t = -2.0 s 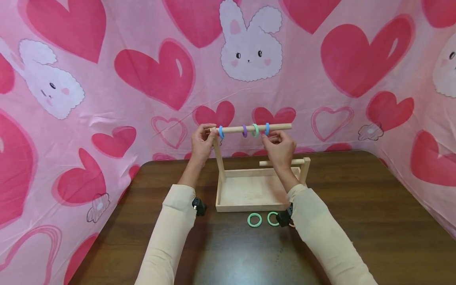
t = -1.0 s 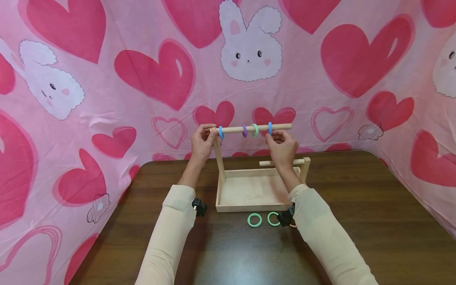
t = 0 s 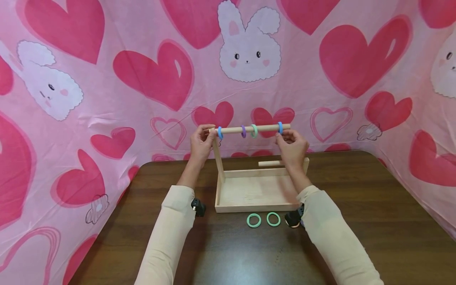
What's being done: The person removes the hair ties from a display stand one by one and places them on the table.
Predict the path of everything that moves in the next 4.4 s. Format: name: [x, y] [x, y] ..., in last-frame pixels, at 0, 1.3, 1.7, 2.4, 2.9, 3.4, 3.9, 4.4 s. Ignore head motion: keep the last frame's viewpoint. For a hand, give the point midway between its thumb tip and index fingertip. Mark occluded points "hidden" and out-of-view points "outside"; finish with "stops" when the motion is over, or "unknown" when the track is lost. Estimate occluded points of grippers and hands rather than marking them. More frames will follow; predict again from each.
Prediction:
blue hair tie: [281, 128] [297, 128] [297, 131] [297, 143] [298, 156] [302, 169] [307, 189] [315, 217]
right hand: [280, 132] [294, 132] [295, 135] [298, 147] [299, 160] [307, 175] [313, 196] [323, 223]

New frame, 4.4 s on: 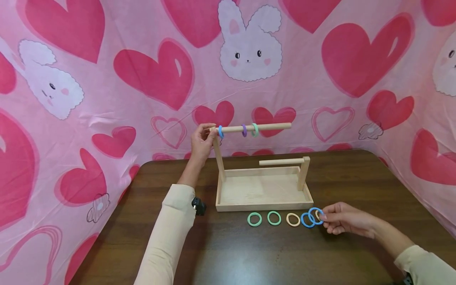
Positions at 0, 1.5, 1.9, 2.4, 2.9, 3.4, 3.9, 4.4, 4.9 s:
blue hair tie: [316, 216] [316, 239] stops
right hand: [324, 223] [326, 244] [325, 241] [317, 223] [301, 199] [281, 177] [264, 148] [258, 137] [254, 135]

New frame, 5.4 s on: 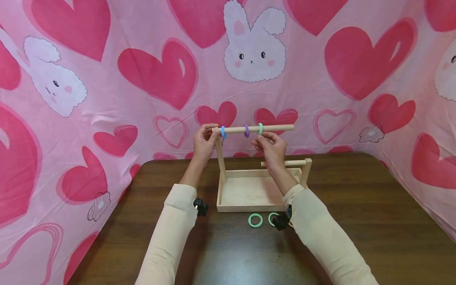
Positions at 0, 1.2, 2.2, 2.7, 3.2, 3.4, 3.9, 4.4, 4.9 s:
mint green hair tie: [260, 129] [277, 128] [294, 127] [301, 130] [304, 140] [303, 144] [297, 160] [291, 180] [285, 204]
right hand: [259, 134] [278, 133] [295, 132] [302, 134] [306, 145] [306, 148] [300, 163] [298, 186] [291, 208]

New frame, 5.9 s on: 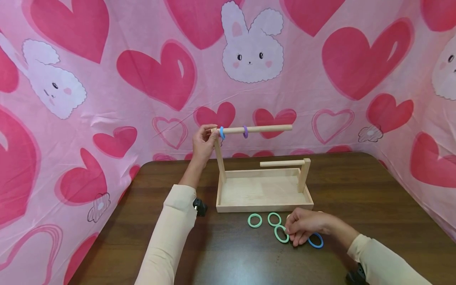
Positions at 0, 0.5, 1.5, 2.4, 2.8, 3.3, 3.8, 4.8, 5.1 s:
right hand: [289, 238] [289, 240] [290, 234] [282, 189] [271, 171] [263, 158] [256, 147] [243, 138] [242, 136]

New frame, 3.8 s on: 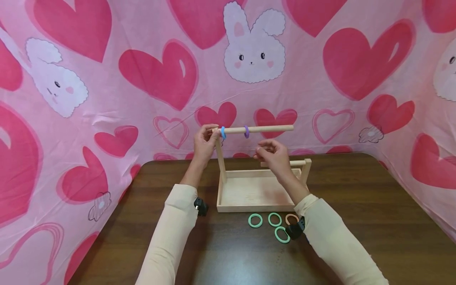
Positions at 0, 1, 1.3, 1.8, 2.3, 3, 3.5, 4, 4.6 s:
purple hair tie: [247, 131] [247, 132] [247, 131] [252, 131] [255, 130] [263, 130] [270, 129] [277, 128] [283, 128]
right hand: [257, 147] [245, 138] [243, 136] [248, 136] [252, 135] [263, 135] [269, 134] [275, 133] [280, 132]

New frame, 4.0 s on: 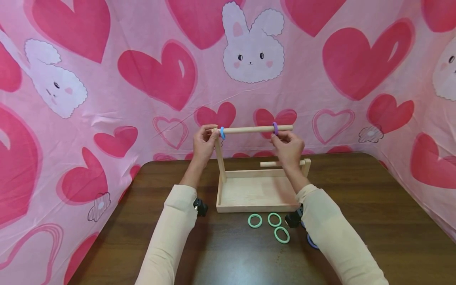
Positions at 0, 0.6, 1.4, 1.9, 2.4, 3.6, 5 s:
purple hair tie: [276, 128] [282, 128] [293, 128] [295, 130] [300, 133] [296, 146] [275, 188]
right hand: [274, 133] [280, 132] [290, 132] [293, 133] [296, 135] [298, 151] [278, 194]

